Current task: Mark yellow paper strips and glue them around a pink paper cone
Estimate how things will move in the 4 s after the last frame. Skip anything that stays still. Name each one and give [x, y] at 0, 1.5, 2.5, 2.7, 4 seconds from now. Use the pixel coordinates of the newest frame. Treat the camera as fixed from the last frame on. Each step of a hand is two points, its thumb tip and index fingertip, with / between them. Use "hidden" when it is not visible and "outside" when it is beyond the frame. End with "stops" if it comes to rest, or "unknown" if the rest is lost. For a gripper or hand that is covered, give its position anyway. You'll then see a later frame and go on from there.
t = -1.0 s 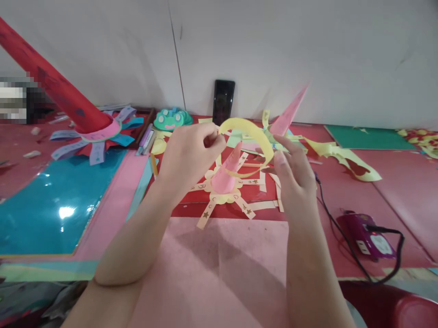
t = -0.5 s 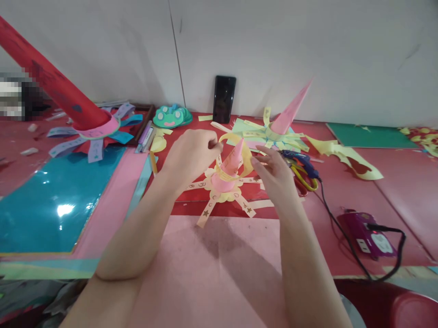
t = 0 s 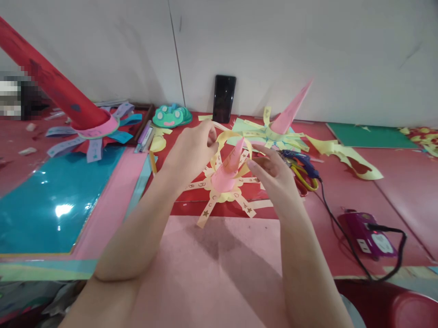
yellow paper ring: [233, 153] [234, 169] [234, 167] [233, 168] [226, 182]
left hand: [217, 144]/[216, 140] [229, 156]/[226, 161] [231, 150]/[224, 160] [228, 149]/[222, 159] [210, 174]/[208, 175]
right hand: [249, 161]/[252, 146] [244, 171]/[240, 167] [242, 170]/[238, 161] [254, 158]/[245, 154] [242, 183]/[235, 173]

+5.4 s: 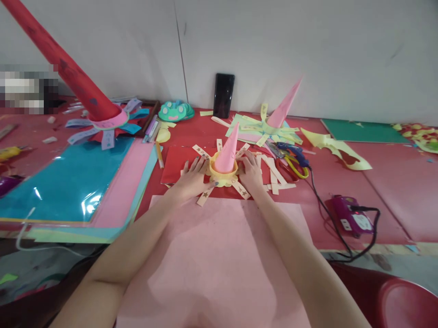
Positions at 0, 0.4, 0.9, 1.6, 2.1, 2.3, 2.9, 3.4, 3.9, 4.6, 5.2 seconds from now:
pink paper cone with yellow base and marked strips: [226, 159] [226, 159] [226, 159] [226, 159] [226, 159] [226, 159] [226, 159] [226, 159] [226, 159] [223, 153] [218, 148]
right hand: [241, 165]/[235, 162] [246, 167]/[240, 163] [238, 174]/[239, 184] [233, 176]/[232, 184] [230, 178]/[231, 185] [229, 178]/[231, 185] [247, 157]/[242, 154] [250, 154]/[251, 156] [253, 151]/[253, 148] [245, 159]/[237, 155] [236, 162]/[234, 159]

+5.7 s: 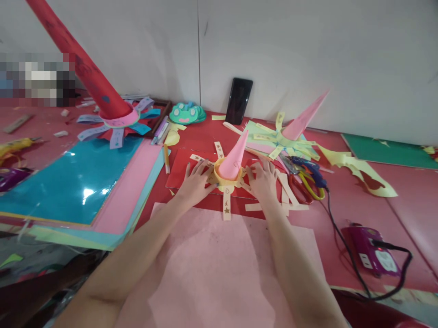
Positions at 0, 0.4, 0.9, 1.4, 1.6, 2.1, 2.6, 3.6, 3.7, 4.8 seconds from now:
left hand: [216, 182]/[215, 167] [207, 173]/[211, 165] [223, 184]/[221, 182] [223, 182]/[215, 185] [222, 181]/[214, 185] [222, 182]/[215, 184] [221, 182]/[215, 185] [219, 179]/[214, 185] stops
right hand: [249, 168]/[249, 169] [249, 172]/[251, 177] [233, 182]/[232, 181] [229, 185]/[230, 186] [229, 186]/[230, 188] [228, 186]/[232, 190] [230, 185]/[233, 189] [226, 185]/[232, 188] [226, 185]/[232, 189] [227, 182]/[236, 189]

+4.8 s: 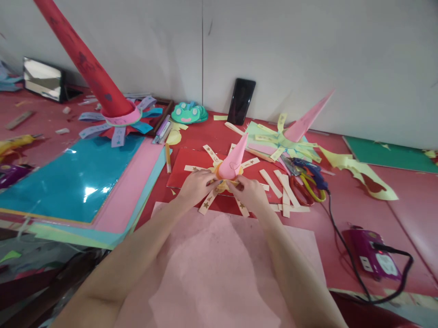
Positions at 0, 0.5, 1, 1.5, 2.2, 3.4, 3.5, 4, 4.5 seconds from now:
right hand: [228, 183]/[237, 190] [229, 183]/[236, 190] [232, 183]/[235, 190] [230, 185]/[235, 191] [229, 186]/[231, 189] [232, 190]/[226, 186] stops

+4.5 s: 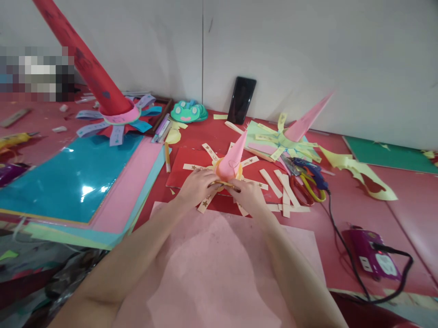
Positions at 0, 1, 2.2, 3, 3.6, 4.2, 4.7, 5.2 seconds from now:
left hand: [221, 184]/[219, 184] [220, 181]/[219, 183] [218, 186]/[214, 164] [218, 187]/[217, 168] [214, 183]/[216, 168] [214, 184]/[216, 169] [222, 179]/[215, 159] [230, 189]/[221, 161]
right hand: [228, 186]/[225, 187] [229, 185]/[226, 184] [254, 172]/[251, 171] [254, 174]/[251, 173] [237, 188]/[237, 188] [236, 185]/[236, 186] [252, 170]/[249, 171] [244, 173]/[243, 174]

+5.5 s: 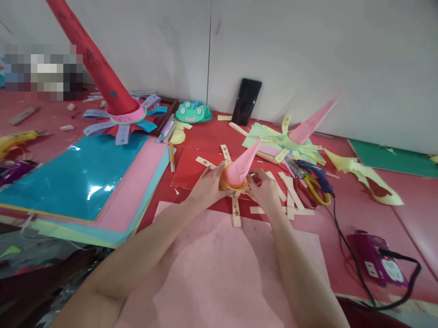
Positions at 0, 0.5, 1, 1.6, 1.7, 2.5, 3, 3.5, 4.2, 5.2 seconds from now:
left hand: [234, 191]/[226, 162] [229, 188]/[225, 161] [216, 171]/[221, 170] [223, 184]/[223, 182] [223, 184]/[222, 182] [225, 183]/[224, 183] [224, 181]/[222, 181] [226, 184]/[231, 174] [225, 182]/[229, 176] [225, 182]/[227, 181]
right hand: [248, 174]/[247, 175] [247, 175]/[247, 177] [257, 172]/[255, 174] [233, 191]/[234, 196] [233, 191]/[235, 196] [233, 188]/[233, 188] [234, 187]/[234, 189] [236, 184]/[239, 190] [235, 185]/[239, 192] [234, 187]/[235, 189]

